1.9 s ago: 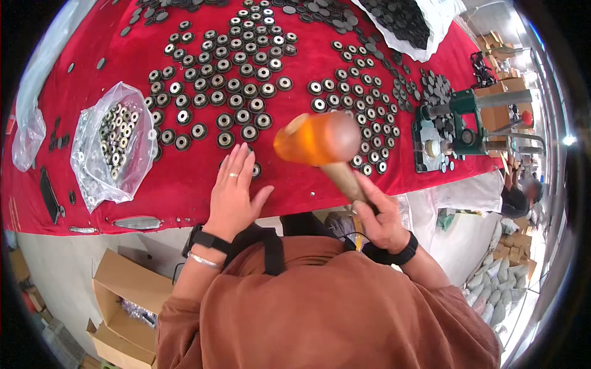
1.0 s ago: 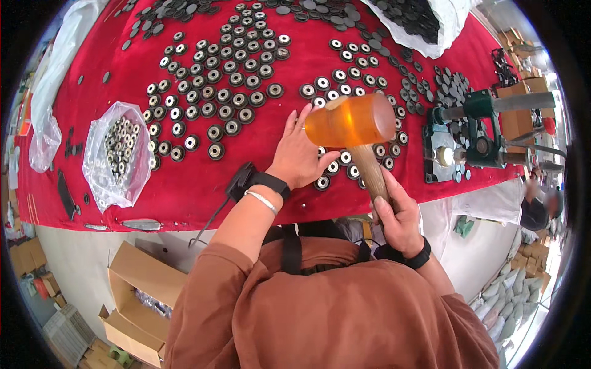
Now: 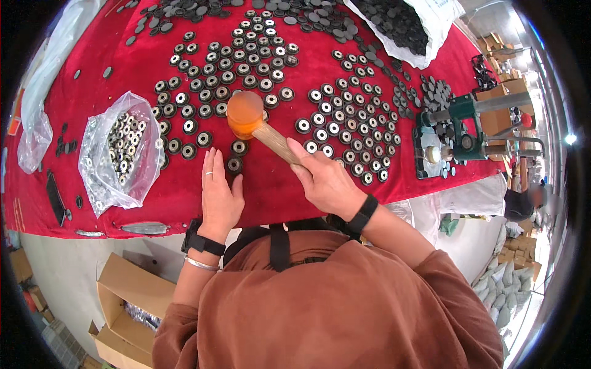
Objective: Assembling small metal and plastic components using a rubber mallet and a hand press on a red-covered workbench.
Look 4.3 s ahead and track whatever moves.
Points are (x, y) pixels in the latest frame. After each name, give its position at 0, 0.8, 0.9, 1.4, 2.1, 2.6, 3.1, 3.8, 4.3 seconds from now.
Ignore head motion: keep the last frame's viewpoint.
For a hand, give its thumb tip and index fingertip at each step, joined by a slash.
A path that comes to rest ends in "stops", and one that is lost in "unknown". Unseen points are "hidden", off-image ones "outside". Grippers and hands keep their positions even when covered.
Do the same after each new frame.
orange rubber mallet with wooden handle: (260, 130) (245, 164) (263, 145) (305, 77) (313, 81) (337, 82) (368, 93) (297, 78) (268, 96)
left hand: (237, 180)/(218, 151) (206, 189)/(190, 164) (216, 187)/(203, 159) (260, 156)/(243, 125) (264, 162)/(251, 133) (303, 155)/(298, 118) (318, 125)/(311, 92) (255, 143)/(251, 117) (258, 146)/(250, 116)
right hand: (294, 169)/(288, 135) (291, 200)/(281, 168) (305, 187)/(300, 152) (333, 139)/(340, 104) (338, 121)/(340, 96) (359, 133)/(362, 110) (382, 145)/(384, 124) (324, 142)/(328, 110) (294, 140)/(294, 111)

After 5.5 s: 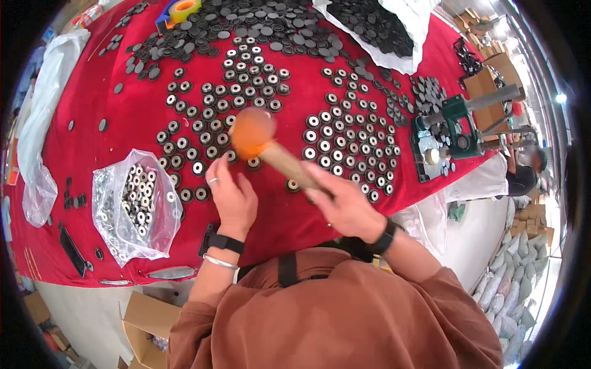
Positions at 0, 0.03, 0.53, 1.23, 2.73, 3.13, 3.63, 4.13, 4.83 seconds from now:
orange rubber mallet with wooden handle: (268, 150) (283, 144) (376, 111) (316, 61) (308, 58) (289, 66) (277, 89) (259, 106) (345, 88)
left hand: (239, 177)/(223, 155) (245, 174)/(227, 152) (279, 147)/(266, 117) (290, 153)/(277, 130) unknown
right hand: (307, 192)/(301, 163) (322, 190)/(317, 159) (398, 173)/(400, 144) (341, 115)/(343, 85) (332, 93)/(331, 71) (320, 104)/(315, 78) (314, 131)/(305, 103) (305, 140)/(293, 113) (379, 134)/(375, 111)

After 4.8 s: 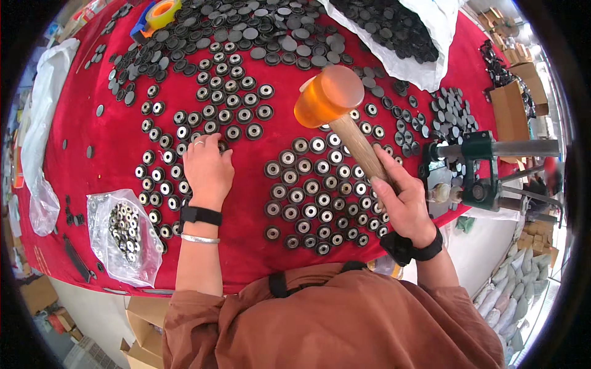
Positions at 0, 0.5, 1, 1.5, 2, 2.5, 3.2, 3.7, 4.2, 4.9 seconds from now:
orange rubber mallet with wooden handle: (340, 118) (332, 131) (337, 137) (344, 135) (349, 126) (323, 100) (303, 67) (258, 75) (233, 69) (223, 87)
black disc with metal insert: (222, 146) (219, 154) (235, 135) hidden hidden hidden hidden hidden hidden hidden
left hand: (226, 151)/(218, 136) (228, 163)/(214, 141) (256, 145)/(236, 122) (276, 133)/(260, 99) (291, 130)/(272, 82) (287, 147)/(259, 87) (293, 128)/(275, 93) (261, 151)/(239, 127) (261, 152)/(242, 130) (262, 154)/(247, 134)
right hand: (375, 184)/(375, 151) (366, 191)/(368, 160) (368, 196)/(371, 165) (372, 194)/(375, 165) (373, 185)/(376, 155) (350, 146)/(351, 120) (339, 133)/(341, 98) (291, 117)/(287, 87) (279, 125)/(274, 90) (272, 137)/(264, 104)

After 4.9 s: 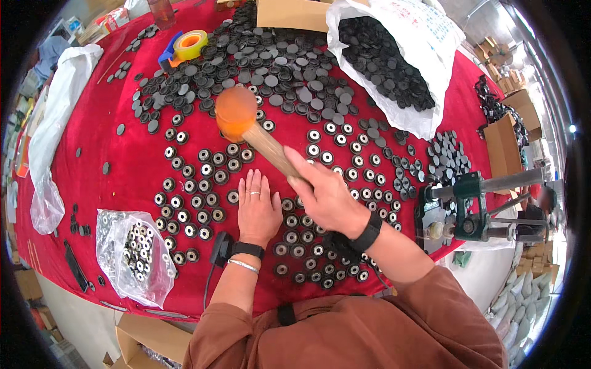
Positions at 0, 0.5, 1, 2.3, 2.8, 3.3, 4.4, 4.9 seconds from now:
orange rubber mallet with wooden handle: (250, 132) (330, 134) (345, 153) (309, 238) (298, 250) (336, 216) (378, 170) (415, 165)
left hand: (275, 195)/(263, 175) (275, 163)/(253, 139) (278, 158)/(258, 133) (347, 268)/(355, 260) (332, 299)/(334, 287) (339, 250)/(325, 249) (260, 133)/(252, 111) (255, 178)/(250, 152)
right hand: (290, 182)/(285, 151) (352, 190)/(354, 163) (364, 202)/(365, 176) (348, 314)/(353, 285) (332, 336)/(343, 317) (347, 298)/(352, 282) (378, 244)/(379, 229) (392, 252)/(391, 229)

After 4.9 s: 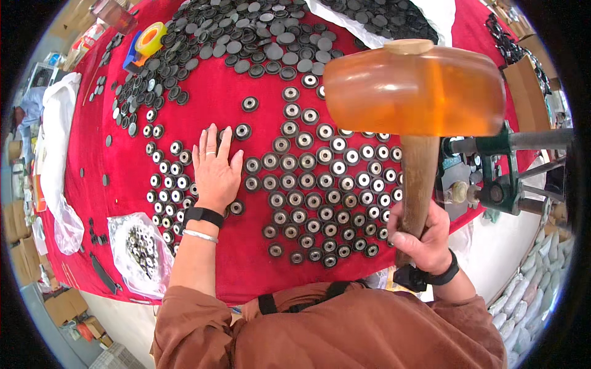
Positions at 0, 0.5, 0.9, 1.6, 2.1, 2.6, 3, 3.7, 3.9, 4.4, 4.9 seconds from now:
orange rubber mallet with wooden handle: (417, 115) (279, 92) (253, 96) (232, 146) (203, 142) (217, 183) (250, 198) (234, 214) (231, 213) (249, 237) (428, 233)
left hand: (239, 154)/(227, 128) (250, 151)/(239, 124) (260, 229)/(246, 202) (269, 256)/(259, 232) stops
right hand: (390, 236)/(391, 203) (317, 150)/(318, 107) (285, 141)/(285, 107) (264, 191)/(263, 153) (237, 182)/(238, 149) (254, 224)/(246, 188) (282, 239)/(277, 205) (284, 264)/(273, 232) (274, 255)/(262, 224) (301, 286)/(303, 253) (401, 279)/(403, 269)

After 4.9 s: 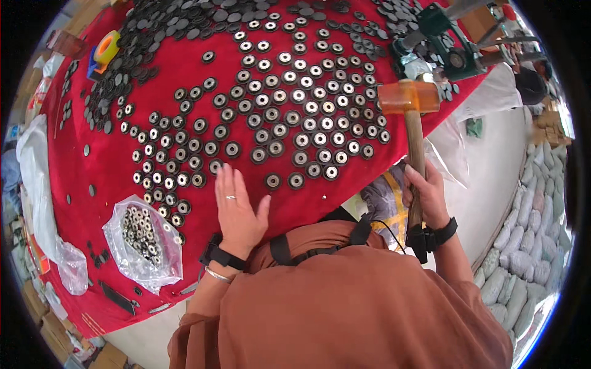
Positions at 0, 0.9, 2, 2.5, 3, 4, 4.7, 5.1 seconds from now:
orange rubber mallet with wooden handle: (412, 114) (386, 119) (389, 117) (385, 114) (381, 112) (262, 74) (219, 106) (202, 129)
left hand: (264, 198)/(236, 170) (280, 166)/(230, 125) (250, 147)/(212, 125) (225, 94)/(186, 89) (252, 90)/(217, 71) (249, 146)/(215, 128) (237, 171)/(202, 150) (191, 216)/(157, 204)
right hand: (408, 167)/(405, 161) (389, 169)/(388, 167) (390, 166)/(387, 159) (390, 164)/(387, 158) (387, 162)/(385, 157) (305, 129)/(303, 88) (265, 142)/(255, 108) (252, 162)/(237, 130)

